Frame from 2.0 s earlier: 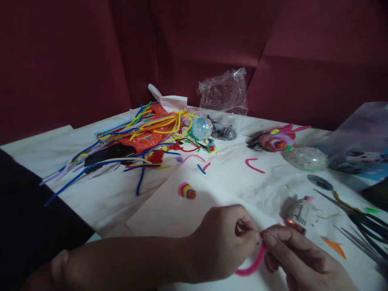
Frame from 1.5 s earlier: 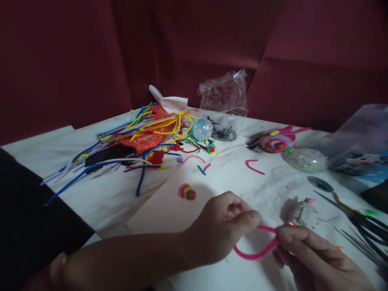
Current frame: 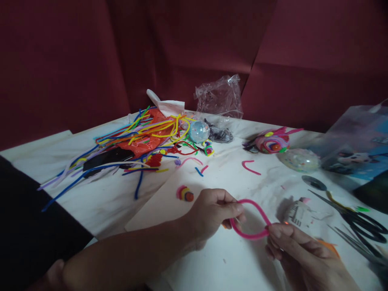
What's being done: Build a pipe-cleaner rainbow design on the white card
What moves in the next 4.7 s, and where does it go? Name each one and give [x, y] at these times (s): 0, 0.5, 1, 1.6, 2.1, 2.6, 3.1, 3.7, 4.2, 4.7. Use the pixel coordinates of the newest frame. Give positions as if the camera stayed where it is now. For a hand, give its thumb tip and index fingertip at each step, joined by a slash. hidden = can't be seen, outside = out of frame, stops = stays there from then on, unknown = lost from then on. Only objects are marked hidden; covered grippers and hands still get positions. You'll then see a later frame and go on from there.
pink pipe-cleaner loop: [250, 220] [253, 215] [248, 215] [194, 200] [183, 195] stops
left hand: [245, 208]/[240, 214] [237, 201]/[238, 212] [236, 202]/[234, 209] [184, 191]/[182, 194] [176, 187]/[179, 187] [179, 187]/[182, 183] [177, 206]/[176, 203] [173, 195]/[176, 190] [177, 216]/[178, 197] [176, 223]/[180, 200]

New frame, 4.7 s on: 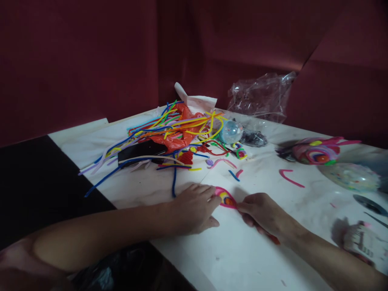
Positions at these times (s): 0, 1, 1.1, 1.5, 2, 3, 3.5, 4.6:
left hand: [218, 226]/[220, 202] [218, 229]/[224, 206] [219, 229]/[225, 205] [218, 229]/[224, 205] [218, 231]/[227, 205] [219, 242]/[227, 209] [224, 244]/[225, 197] [222, 241]/[226, 207]
right hand: [240, 206]/[243, 216] [233, 196]/[232, 201] [233, 195]/[232, 201] [231, 193]/[231, 199] [231, 193]/[232, 198] [234, 202]/[225, 199] [234, 201]/[227, 197] [239, 201]/[232, 203]

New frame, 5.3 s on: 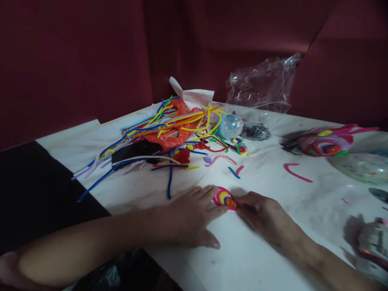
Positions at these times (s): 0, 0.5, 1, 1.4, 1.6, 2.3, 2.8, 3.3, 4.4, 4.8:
left hand: [221, 251]/[229, 209] [221, 252]/[224, 209] [223, 253]/[226, 207] [226, 252]/[225, 205] [226, 251]/[225, 205] [225, 247]/[225, 208] [228, 253]/[229, 203] [227, 215]/[220, 172] [233, 245]/[233, 201] [236, 245]/[238, 207]
right hand: [238, 205]/[228, 206] [237, 205]/[229, 208] [234, 205]/[224, 204] [235, 205]/[226, 206] [235, 204]/[225, 205] [234, 204]/[226, 203] [233, 203]/[227, 204] [235, 204]/[226, 200] stops

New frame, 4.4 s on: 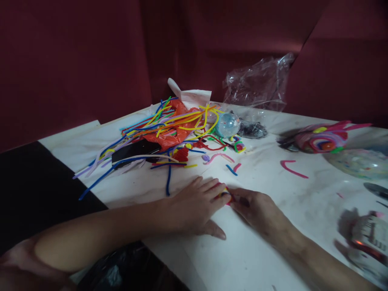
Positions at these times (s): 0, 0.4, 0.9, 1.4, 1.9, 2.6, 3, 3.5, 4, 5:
left hand: [229, 238]/[230, 197] [232, 238]/[235, 202] [230, 236]/[236, 202] [232, 239]/[235, 201] [229, 239]/[227, 189] [218, 242]/[219, 189] [221, 233]/[218, 185] [221, 245]/[227, 202] [226, 249]/[230, 205] [230, 251]/[223, 194]
right hand: [233, 202]/[223, 196] [235, 205]/[223, 196] [239, 205]/[235, 207] [238, 205]/[236, 210] [234, 220]/[228, 200] [227, 232]/[226, 201] [242, 209]/[236, 204] [239, 198]/[240, 204] [237, 193]/[237, 201] [236, 193]/[226, 185]

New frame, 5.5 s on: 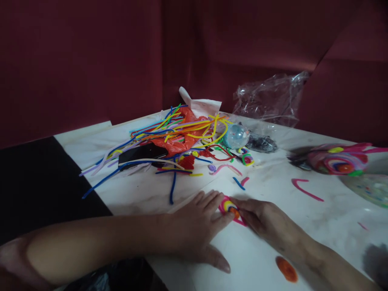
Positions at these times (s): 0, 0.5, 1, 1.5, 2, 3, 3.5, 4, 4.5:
left hand: [236, 279]/[235, 213] [238, 281]/[232, 217] [230, 275]/[232, 218] [220, 259]/[229, 211] [228, 255]/[220, 213] [229, 250]/[225, 206] [223, 256]/[224, 212] [219, 258]/[228, 218] [223, 259]/[231, 218]
right hand: [239, 208]/[224, 204] [239, 214]/[225, 208] [239, 220]/[228, 212] [238, 220]/[228, 209] [241, 216]/[234, 191] [241, 218]/[230, 204] [241, 217]/[228, 200] [239, 217]/[227, 203] [239, 218]/[227, 205]

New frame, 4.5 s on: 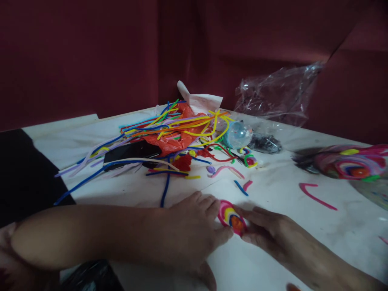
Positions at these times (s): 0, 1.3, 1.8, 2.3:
left hand: [224, 290]/[233, 233] [229, 228]/[219, 209] [228, 229]/[217, 208] [235, 232]/[217, 206]
right hand: [242, 231]/[227, 214] [246, 224]/[252, 231] [240, 225]/[245, 233] [235, 219]/[242, 231]

